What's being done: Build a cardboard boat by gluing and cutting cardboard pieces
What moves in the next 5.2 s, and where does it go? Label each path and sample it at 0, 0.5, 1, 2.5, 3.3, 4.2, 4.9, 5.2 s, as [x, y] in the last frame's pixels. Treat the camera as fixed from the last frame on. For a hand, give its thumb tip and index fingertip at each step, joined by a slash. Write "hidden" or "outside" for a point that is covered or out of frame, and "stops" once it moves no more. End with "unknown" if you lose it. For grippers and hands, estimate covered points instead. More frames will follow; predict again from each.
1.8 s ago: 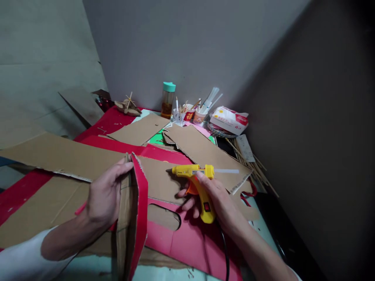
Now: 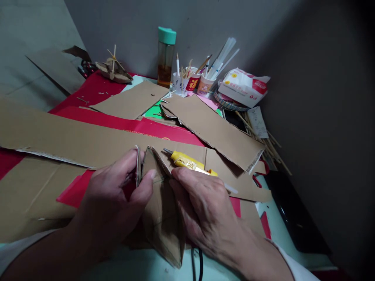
red and brown cardboard boat hull: [161, 207] [158, 210] [158, 210] [162, 216] [159, 218] [159, 222] [174, 227] [209, 209]
left hand: [149, 170]/[141, 183] [153, 170]/[150, 175] unknown
right hand: [179, 192]/[177, 204] [176, 197]/[183, 212] [173, 190]/[171, 203] [179, 185]/[161, 156] [173, 200]/[164, 159] [177, 191]/[158, 157] [199, 184]/[177, 139] unknown

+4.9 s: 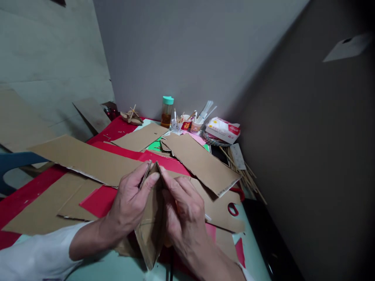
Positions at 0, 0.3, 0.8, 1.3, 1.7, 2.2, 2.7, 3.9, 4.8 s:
red and brown cardboard boat hull: [152, 216] [166, 198] [177, 168] [174, 165] [174, 165] [171, 152] [161, 142] [186, 176] [185, 175]
left hand: [157, 172]/[156, 182] [171, 151]/[166, 164] [181, 120]/[180, 132] [177, 124]/[177, 135] [174, 125]/[174, 136] [166, 119]/[167, 126] [150, 99]/[153, 102] [201, 141]/[209, 148] [198, 140]/[190, 140]
right hand: [171, 194]/[158, 166] [185, 175]/[170, 146] [196, 145]/[174, 119] [193, 147]/[172, 123] [192, 148]/[172, 124] [183, 137]/[185, 121] [177, 143]/[169, 147] [212, 128]/[210, 136] [240, 115]/[238, 124]

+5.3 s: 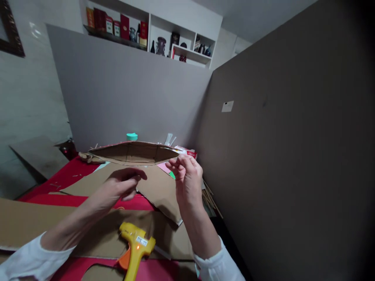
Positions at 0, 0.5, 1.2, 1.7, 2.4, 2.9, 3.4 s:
red and brown cardboard boat hull: [135, 153] [129, 155] [89, 195] [95, 200] [105, 206] [102, 218] [95, 233]
left hand: [144, 178]/[145, 179] [144, 184]/[146, 182] [121, 198]/[116, 201] [119, 210]/[111, 205] [126, 220]/[117, 220] [124, 224]/[121, 222] [120, 224]/[125, 229]
right hand: [179, 154]/[181, 158] [170, 162]/[172, 166] [140, 203]/[145, 205] [137, 232]/[136, 223] [141, 236]/[133, 229] [144, 235]/[132, 252] [137, 236]/[132, 239]

